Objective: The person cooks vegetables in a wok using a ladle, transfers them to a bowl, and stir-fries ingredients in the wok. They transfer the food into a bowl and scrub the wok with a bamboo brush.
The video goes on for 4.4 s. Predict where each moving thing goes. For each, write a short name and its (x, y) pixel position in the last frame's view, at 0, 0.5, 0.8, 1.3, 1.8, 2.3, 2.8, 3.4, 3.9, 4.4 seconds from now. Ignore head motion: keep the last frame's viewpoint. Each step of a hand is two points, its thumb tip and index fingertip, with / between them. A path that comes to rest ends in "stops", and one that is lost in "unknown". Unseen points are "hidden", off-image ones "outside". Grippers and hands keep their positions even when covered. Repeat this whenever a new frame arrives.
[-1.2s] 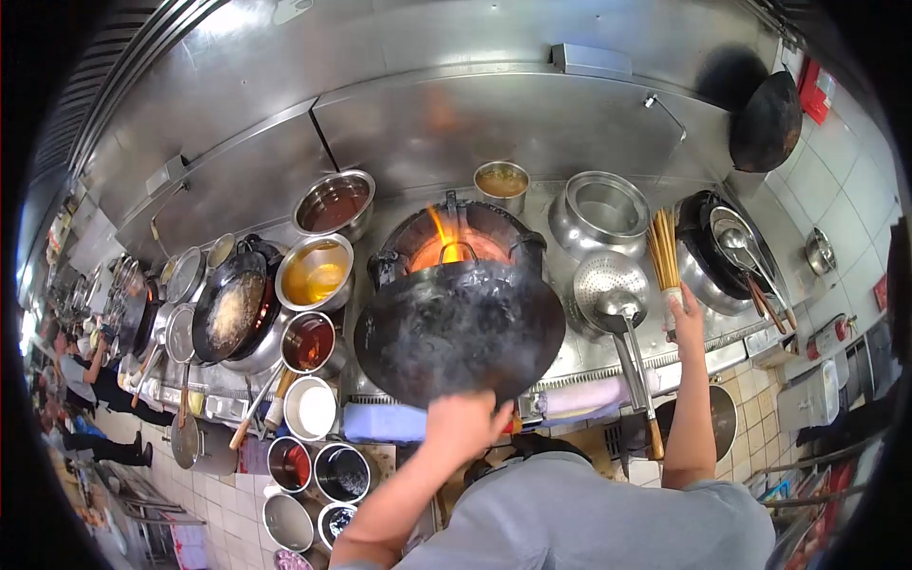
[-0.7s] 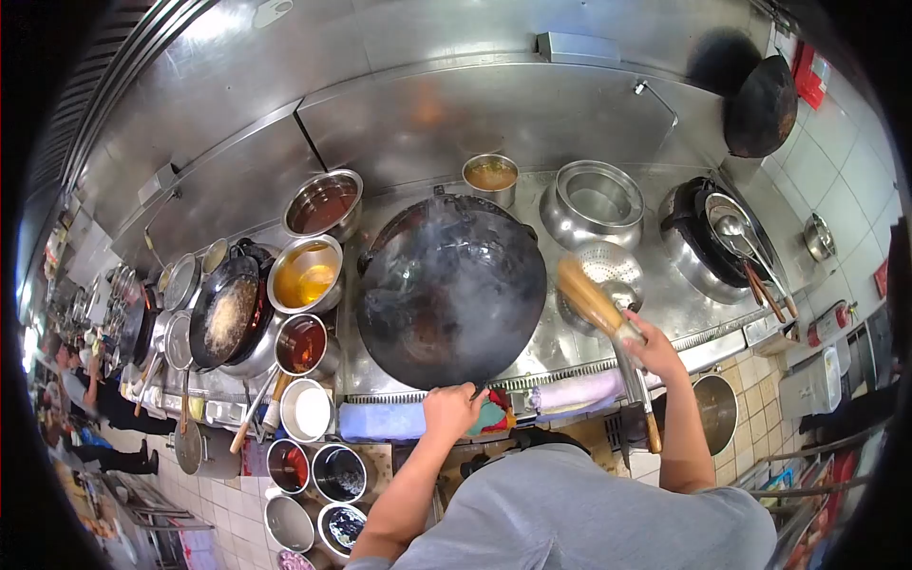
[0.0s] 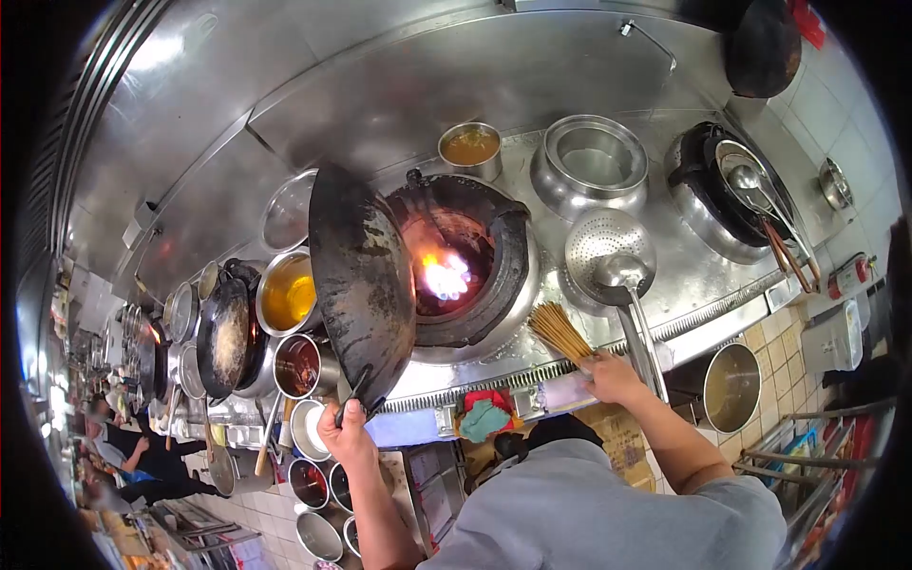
large black wok: (362, 285) (361, 282) (362, 281) (431, 312) (416, 276) (404, 283) (408, 276) (409, 274) stops
bamboo wok brush: (566, 339) (567, 339) (567, 338) (582, 329) (534, 55) (411, 120) (456, 150) (405, 261) (391, 292) (407, 308)
left hand: (352, 401)/(345, 428) (353, 394)/(347, 421) (353, 394)/(350, 419) (479, 411)/(458, 427) (477, 358)/(467, 355) (471, 360)/(467, 352) (466, 362)/(461, 354) (469, 362)/(463, 350) stops
right hand: (587, 385)/(583, 360) (591, 383)/(589, 360) (591, 386)/(588, 360) (614, 359)/(610, 335) (620, 146)/(605, 74) (426, 159)/(436, 130) (473, 190)/(483, 175) (440, 292)/(442, 273) (428, 307)/(426, 289) (441, 323)/(439, 308)

